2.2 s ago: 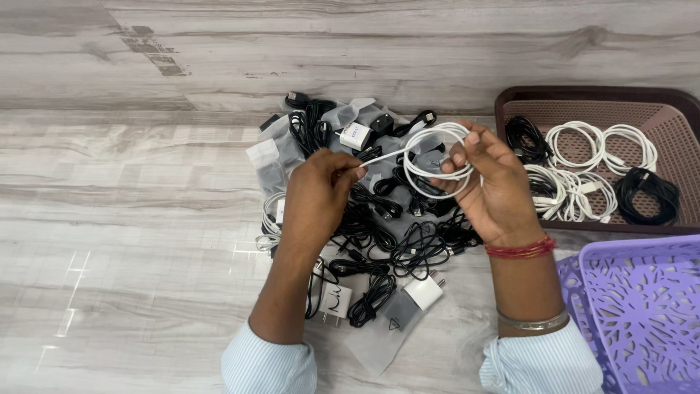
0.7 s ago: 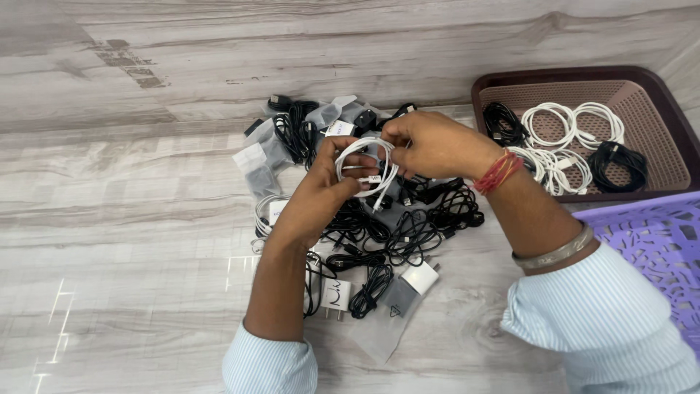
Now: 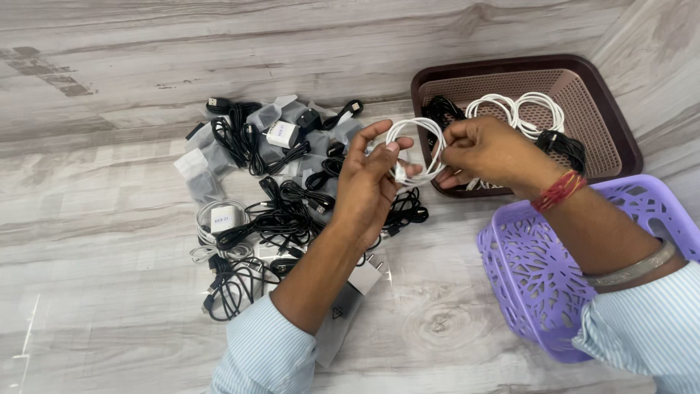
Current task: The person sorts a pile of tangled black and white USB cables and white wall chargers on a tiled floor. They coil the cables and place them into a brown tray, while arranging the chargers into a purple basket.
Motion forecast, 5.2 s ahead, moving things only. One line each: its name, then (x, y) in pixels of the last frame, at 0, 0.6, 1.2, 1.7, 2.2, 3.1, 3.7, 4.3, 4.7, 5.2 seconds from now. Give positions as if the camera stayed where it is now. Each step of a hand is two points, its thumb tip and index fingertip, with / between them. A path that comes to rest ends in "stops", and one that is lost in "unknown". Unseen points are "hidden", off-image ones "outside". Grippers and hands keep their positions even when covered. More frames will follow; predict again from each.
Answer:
coiled white USB cable: (416, 151) (494, 121) (451, 113) (450, 112) (437, 112) (372, 121) stops
bundled black USB cable: (326, 170) (326, 170) (326, 170) (326, 170) (320, 177) (310, 189) (291, 182) (306, 187) (300, 189) (400, 112)
left hand: (390, 154)/(387, 132) (471, 141)/(464, 105) (437, 109)/(437, 102) (442, 137)/(433, 113) (418, 133)/(420, 126) (291, 211)/(286, 196) (263, 181)/(250, 171) (311, 184)/(305, 184) (314, 176)/(308, 166) (366, 177)/(361, 143)
right hand: (437, 153)/(436, 162) (509, 125)/(508, 136) (469, 115)/(469, 109) (481, 103)/(473, 99) (463, 130)/(443, 108) (320, 190)/(325, 171) (346, 192)/(351, 172) (330, 194)/(337, 184) (314, 217)/(303, 164) (398, 127)/(419, 115)

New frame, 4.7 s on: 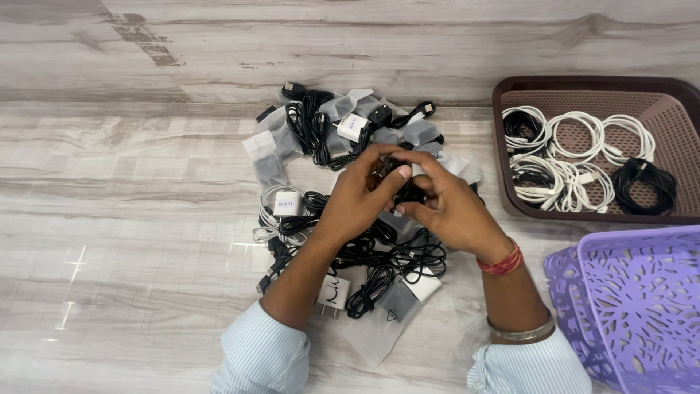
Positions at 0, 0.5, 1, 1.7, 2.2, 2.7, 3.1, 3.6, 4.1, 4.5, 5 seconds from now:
bundled black USB cable: (400, 182) (505, 113) (444, 128) (510, 133) (494, 127) (494, 129) (498, 129) (514, 127) stops
brown tray: (602, 149) (602, 149) (535, 143) (522, 146) (541, 142) (541, 142) (541, 142) (538, 144) (555, 139) stops
purple plastic basket: (639, 309) (639, 309) (639, 309) (639, 309) (639, 309) (639, 309) (639, 309) (639, 309) (682, 288) (642, 277) (633, 285)
left hand: (403, 168)/(396, 157) (443, 176)/(444, 139) (405, 202)/(401, 167) (424, 148)/(415, 117) (476, 140)/(486, 106) (486, 142)/(491, 108) (511, 162)/(502, 113) (490, 213)/(462, 159) (500, 220)/(491, 197) (466, 238)/(471, 224) (384, 199)/(381, 188)
right hand: (396, 210)/(393, 154) (491, 128)/(519, 117) (428, 145)/(450, 127) (498, 136)/(521, 145) (495, 137)/(504, 129) (517, 144)/(505, 120) (546, 167)/(548, 152) (544, 215)/(531, 205) (597, 279)/(641, 274) (533, 246)/(543, 243) (450, 233)/(452, 227)

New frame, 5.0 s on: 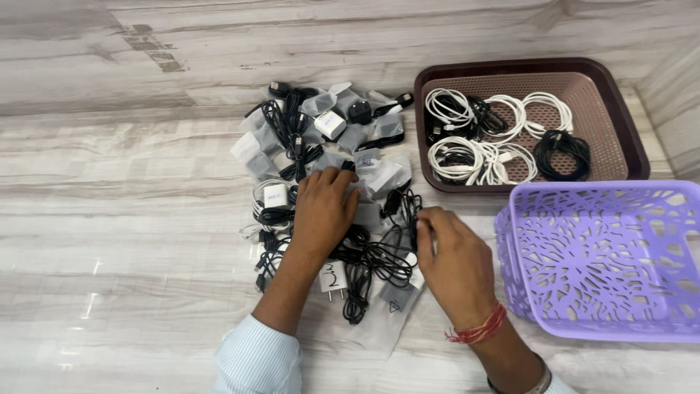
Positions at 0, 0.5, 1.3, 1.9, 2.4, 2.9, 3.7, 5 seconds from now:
white wall charger: (413, 270) (410, 242) (395, 192) (408, 185) (467, 217) (541, 217) (544, 215) (520, 231)
left hand: (359, 193)/(354, 182) (396, 235)/(387, 225) (382, 212)/(381, 172) (313, 188)/(304, 146) (461, 199)/(458, 197) (557, 247)/(555, 195) (553, 257)/(529, 233) (331, 174)/(325, 166)
right hand: (420, 224)/(423, 218) (405, 256)/(420, 228) (392, 196)/(401, 172) (397, 194)/(427, 182) (463, 254)/(466, 190) (555, 233)/(558, 197) (549, 232)/(558, 215) (369, 196)/(381, 188)

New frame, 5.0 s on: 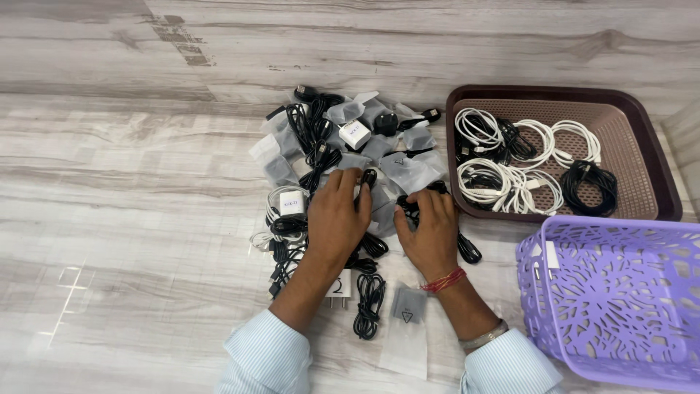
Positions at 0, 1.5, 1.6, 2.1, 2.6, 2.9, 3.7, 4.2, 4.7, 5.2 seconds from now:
white wall charger: (549, 255) (549, 255) (549, 255) (549, 255) (549, 255) (549, 255) hidden hidden (567, 244) (558, 243)
white wall charger with blue label: (354, 134) (412, 222) (415, 219) (422, 218) (512, 250) (597, 243) hidden hidden (574, 245) (574, 245)
white wall charger with blue label: (291, 202) (293, 200) (298, 180) (378, 192) (371, 237) (463, 239) (597, 251) (646, 246) (612, 252) (611, 246)
left hand: (365, 186)/(359, 177) (307, 201)/(287, 188) (310, 192)/(296, 170) (394, 179)/(395, 184) (388, 228)/(362, 233) (494, 244)/(467, 227) (629, 251)/(584, 248) (658, 235)/(620, 217) (583, 328)/(581, 297) (578, 308)/(587, 259)
right hand: (398, 210)/(410, 203) (398, 221)/(409, 202) (402, 219)/(412, 202) (417, 209)/(411, 200) (501, 272)/(511, 234) (583, 265)/(610, 232) (617, 254)/(610, 242) (661, 237)/(642, 230) (625, 255)/(624, 235) (629, 272)/(620, 252)

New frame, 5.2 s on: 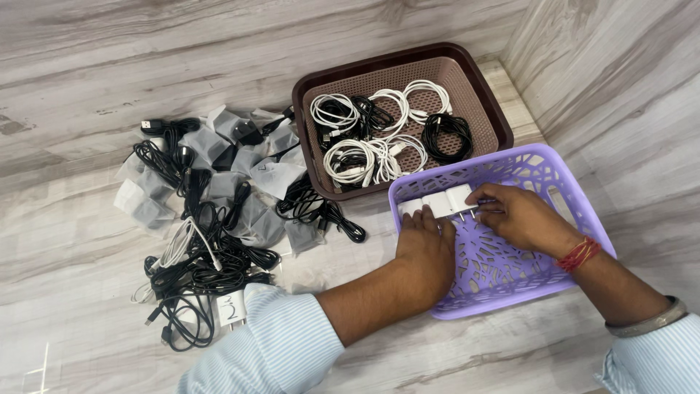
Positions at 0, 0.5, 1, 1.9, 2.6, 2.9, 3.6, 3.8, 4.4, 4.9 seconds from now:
white wall charger with blue label: (460, 198) (465, 194) (461, 195) (456, 212) stops
white wall charger with black scribble: (231, 308) (231, 308) (231, 308) (231, 308) (231, 308) (241, 294) (261, 286) (272, 250) (258, 229) (260, 222)
white wall charger: (172, 326) (172, 326) (172, 326) (172, 326) (172, 326) (172, 326) (179, 297) (181, 289) (220, 248) (226, 283)
loosely looped black cable: (184, 320) (184, 320) (184, 320) (184, 320) (184, 320) (184, 320) (209, 318) (200, 299) (223, 260) (220, 234)
left hand: (441, 265)/(441, 217) (475, 296)/(440, 251) (454, 279)/(419, 236) (209, 192)/(182, 171) (154, 201)/(155, 191) (153, 228)/(134, 227) (212, 325)/(164, 309) (188, 287)/(157, 279) (200, 244)/(197, 226) (186, 227)/(177, 208)
right hand: (479, 217)/(471, 201) (463, 224)/(466, 189) (462, 223)/(458, 197) (365, 249)/(366, 228) (206, 354)/(196, 274) (226, 321)/(213, 272) (238, 302)/(249, 253) (239, 256)/(257, 245) (242, 233)/(240, 217) (248, 227)/(248, 213)

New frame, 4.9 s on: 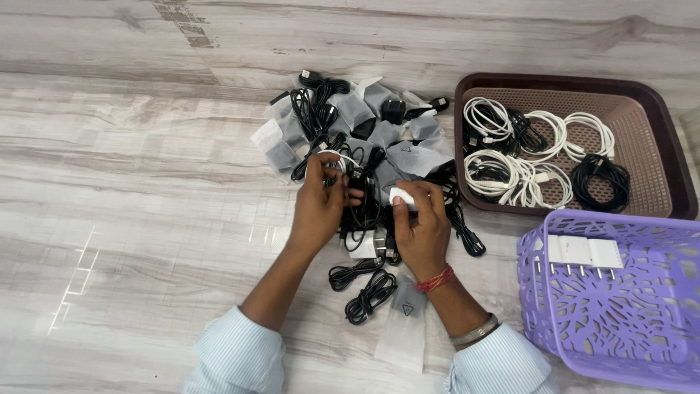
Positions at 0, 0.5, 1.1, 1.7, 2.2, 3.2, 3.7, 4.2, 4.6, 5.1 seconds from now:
white wall charger with black scribble: (402, 198) (412, 197) (418, 193) (417, 190) (457, 235) (685, 250) outside stops
white wall charger: (362, 244) (369, 240) (370, 202) (372, 160) (349, 155) (621, 286) (641, 280) outside (693, 269) (589, 288)
left hand: (345, 181)/(343, 162) (376, 254)/(359, 227) (398, 192)/(383, 196) (390, 171)/(367, 148) (368, 154)/(345, 143) (630, 311)/(630, 265) (647, 309)/(656, 258) outside (668, 274)/outside (597, 243)/(593, 239)
right hand: (398, 199)/(400, 186) (407, 195)/(408, 182) (394, 201)/(425, 168) (396, 197)/(420, 168) (460, 241)/(462, 220) (658, 259)/(682, 278) outside outside (695, 288)/outside (569, 299)/(619, 297)

